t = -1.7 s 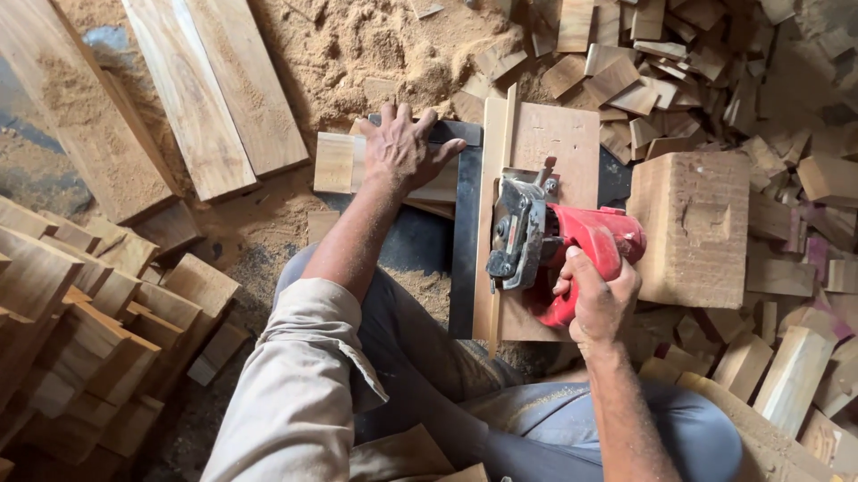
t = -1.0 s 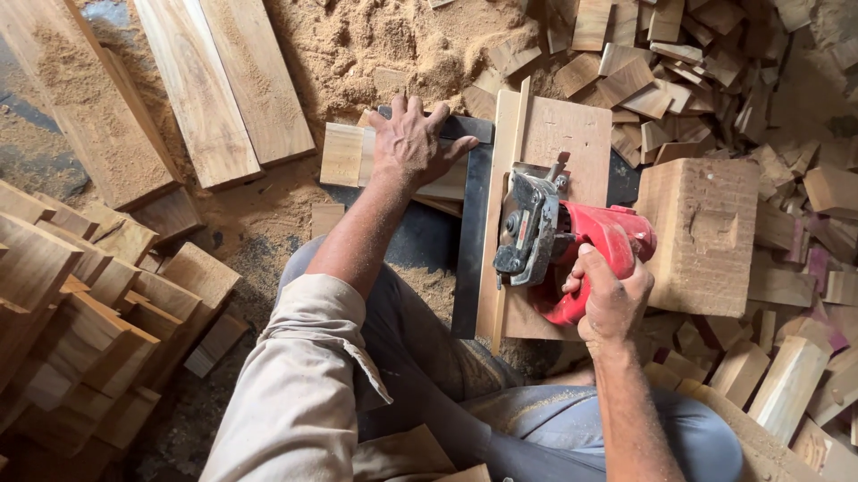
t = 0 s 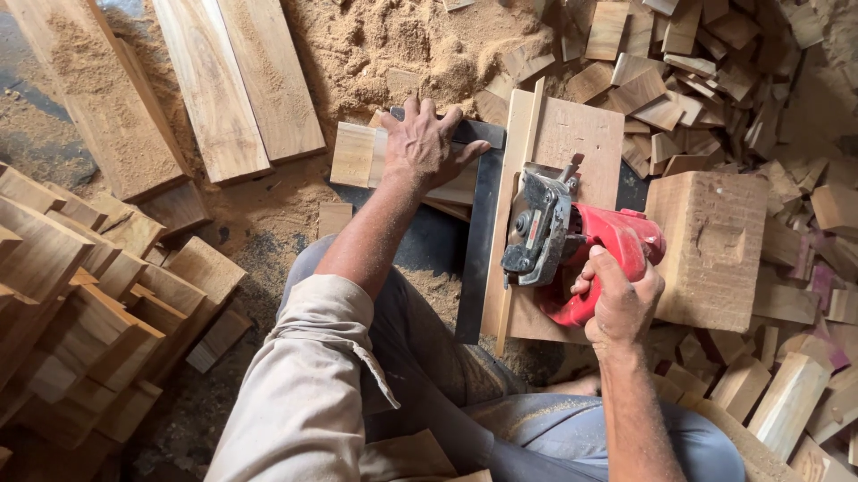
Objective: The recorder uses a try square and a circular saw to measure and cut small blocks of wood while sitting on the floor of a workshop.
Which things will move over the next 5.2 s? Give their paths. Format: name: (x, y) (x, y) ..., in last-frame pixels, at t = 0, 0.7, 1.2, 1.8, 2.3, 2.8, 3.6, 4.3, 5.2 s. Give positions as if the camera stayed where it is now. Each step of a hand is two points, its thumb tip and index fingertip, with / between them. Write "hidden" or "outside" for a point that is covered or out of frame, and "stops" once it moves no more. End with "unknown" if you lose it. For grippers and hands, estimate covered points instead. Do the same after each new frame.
red circular saw with wooden base: (570, 238) (566, 216) (563, 190) (607, 148) (680, 204) (755, 262) (785, 270) stops
black metal try square: (483, 210) (480, 209) (478, 207) (495, 204) (488, 211) (489, 217) (500, 223) (634, 199) (503, 222)
light two-tone wooden plank: (425, 167) (420, 165) (419, 165) (443, 167) (447, 168) (452, 174) (459, 177) (465, 161) (467, 190)
left hand: (487, 147)/(453, 118) (484, 146)/(451, 117) (480, 144)/(449, 116) (504, 143)/(479, 97) (496, 146)/(470, 109) (503, 154)/(477, 115) (509, 159)/(480, 120) (456, 193)/(488, 141) (490, 171)/(475, 117)
right hand: (598, 249)/(598, 243) (601, 221)/(600, 216) (603, 190)/(603, 183) (650, 131)/(652, 124) unknown

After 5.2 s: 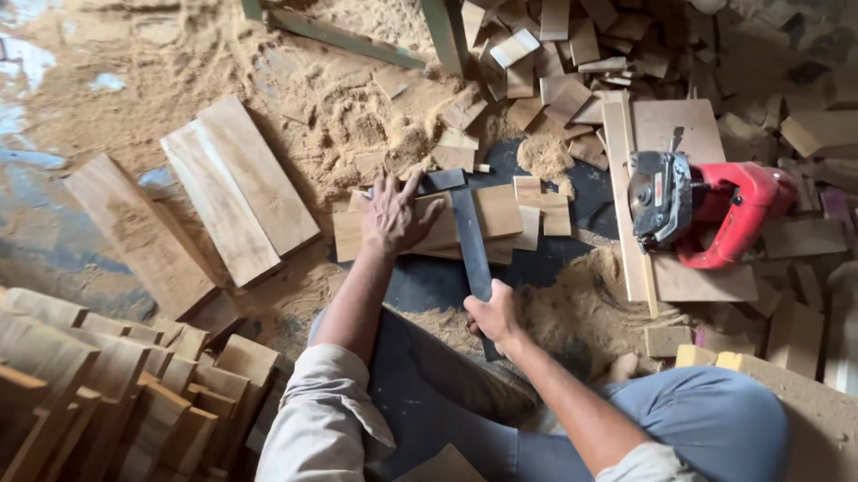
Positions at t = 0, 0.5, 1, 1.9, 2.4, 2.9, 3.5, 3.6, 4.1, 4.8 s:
red circular saw with wooden base: (690, 204) (683, 203) (661, 221) (533, 250) (534, 246) (533, 241) (530, 221) (529, 217) (522, 195) (516, 161)
light two-tone wooden plank: (429, 222) (421, 218) (419, 217) (411, 216) (410, 216) (408, 218) (404, 218) stops
left hand: (440, 201)/(416, 164) (438, 196)/(418, 163) (437, 195)/(411, 165) (435, 190)/(412, 166) (434, 190)/(412, 167) (433, 192)/(410, 168) (430, 191)/(408, 163) stops
right hand: (467, 294)/(474, 294) (701, 206)/(743, 198) (682, 204)/(695, 195) (559, 258)/(558, 262) (559, 255)/(557, 256) (559, 247)/(557, 245) (551, 221)/(550, 218) (548, 214)/(547, 210) (542, 189)/(544, 186) (526, 144)/(526, 140)

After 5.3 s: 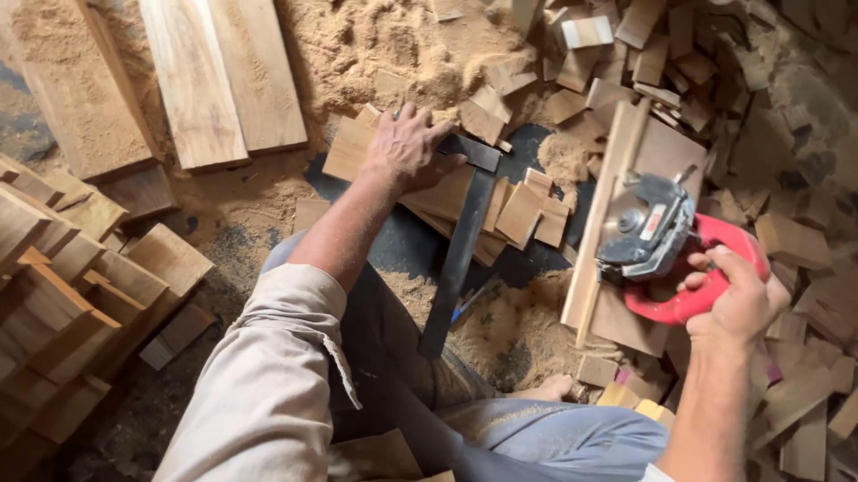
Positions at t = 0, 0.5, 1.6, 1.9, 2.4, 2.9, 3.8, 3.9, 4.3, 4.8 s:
red circular saw with wooden base: (664, 238) (689, 251) (667, 247) stops
black metal try square: (466, 228) (475, 225) (487, 212) (501, 206) (649, 210) (650, 214) (579, 241) (560, 248) (512, 245) (502, 224)
light two-tone wooden plank: (416, 181) (448, 181) (438, 165) (442, 181) (486, 240) hidden hidden hidden hidden hidden
brown dark-grained wooden plank: (121, 100) (121, 100) (121, 100) (121, 100) (121, 100) (121, 100) (121, 100) (121, 100) (121, 100) (99, 33)
sawdust-covered wooden plank: (70, 74) (70, 74) (70, 74) (70, 74) (70, 74) (70, 74) (70, 74) (70, 74) (70, 74) outside
left hand: (465, 161)/(449, 118) (473, 159)/(452, 124) (483, 143)/(468, 96) (467, 148)/(460, 105) (445, 239)/(475, 161) unknown
right hand: (717, 245)/(716, 234) (753, 257)/(763, 247) (513, 233)/(522, 239) (474, 263)/(478, 267) (580, 259)/(589, 265) (591, 235)/(601, 239) (541, 302)/(546, 300) (525, 310)/(530, 308) (499, 309)/(501, 309) (481, 291)/(487, 295)

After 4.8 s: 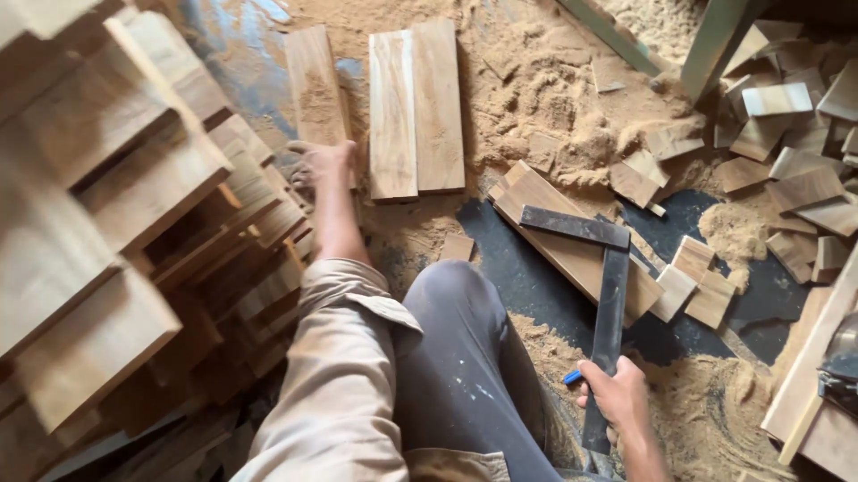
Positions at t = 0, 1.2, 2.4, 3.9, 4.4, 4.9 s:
black metal try square: (613, 297) (759, 316) (727, 311) (840, 321) (812, 308) (783, 307)
brown dark-grained wooden plank: (342, 134) (561, 139) (587, 252) (593, 236) (579, 240) (578, 242)
sawdust-covered wooden plank: (316, 104) (417, 184) stops
left hand: (352, 151)/(288, 141) (484, 223)/(476, 146) (554, 285)/(597, 216) (598, 289)/(616, 243) (641, 331)/(666, 287) (574, 288)/(607, 211)
right hand: (582, 361)/(590, 369) (660, 387)/(671, 383) (655, 372)/(663, 372) (715, 380)/(720, 378) (702, 371)/(712, 373) (690, 372)/(702, 375)

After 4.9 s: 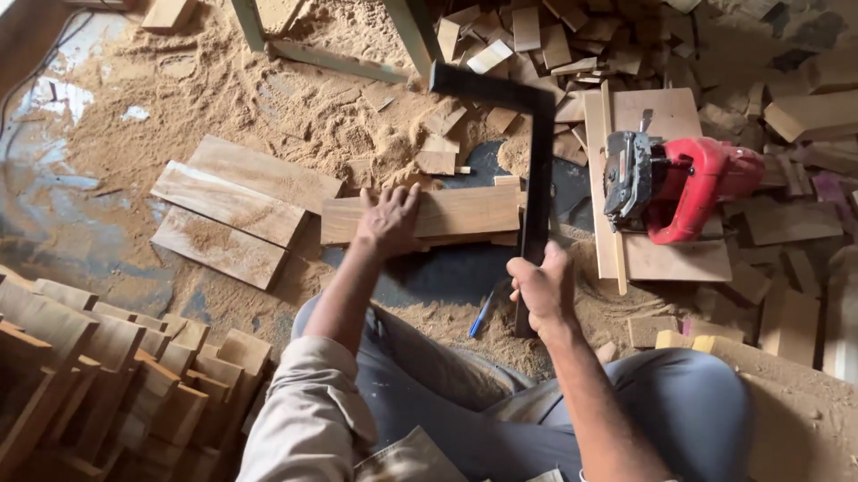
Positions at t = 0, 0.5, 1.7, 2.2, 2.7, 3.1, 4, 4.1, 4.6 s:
red circular saw with wooden base: (657, 183) (657, 183) (635, 210) (516, 255) (510, 247) (510, 244) (510, 246) (508, 245) (505, 240)
black metal try square: (538, 181) (472, 238) (460, 250) stops
brown dark-grained wooden plank: (422, 214) (416, 226) (406, 229) (405, 231) stops
left hand: (433, 251)/(420, 180) (441, 207)/(413, 172) stops
right hand: (514, 262)/(524, 259) (474, 295)/(484, 291) (670, 195)/(675, 193) (544, 262)/(547, 261) (539, 255)/(538, 257) (541, 252)/(540, 255) (539, 255)/(539, 256) (540, 255)/(540, 254) (536, 248)/(534, 247)

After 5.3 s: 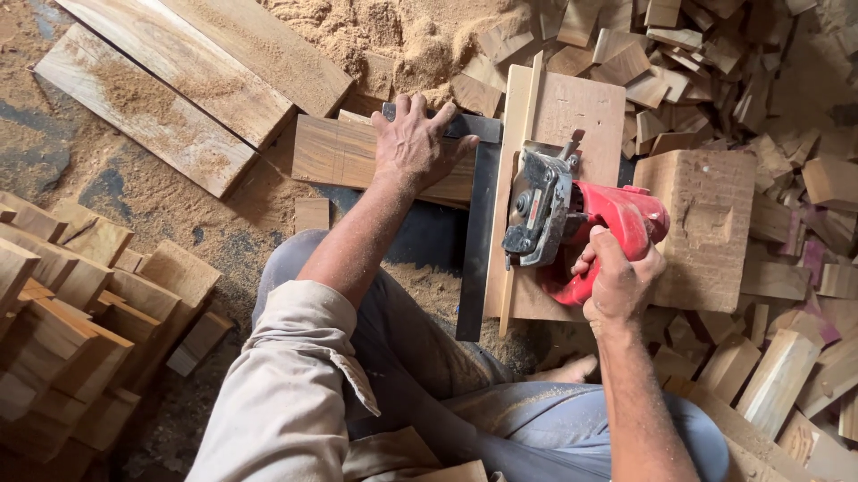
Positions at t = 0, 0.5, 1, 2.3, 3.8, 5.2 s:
red circular saw with wooden base: (568, 214) (562, 199) (564, 176) (719, 235) (718, 226) (718, 226)
black metal try square: (480, 208) (476, 207) (476, 204) (478, 216) (525, 195) (472, 203)
brown dark-grained wooden plank: (409, 159) (402, 159) (402, 157) (413, 169) (436, 164) (407, 157)
left hand: (475, 142)/(450, 109) (473, 143)/(448, 110) (472, 141)/(445, 109) (476, 145)/(450, 108) (455, 190)/(456, 117) (467, 141)/(440, 95)
right hand: (599, 229)/(597, 225) (597, 207)/(595, 207) (598, 179)/(598, 174) (773, 233)/(782, 221) (496, 250)/(505, 252) (471, 253)/(494, 250)

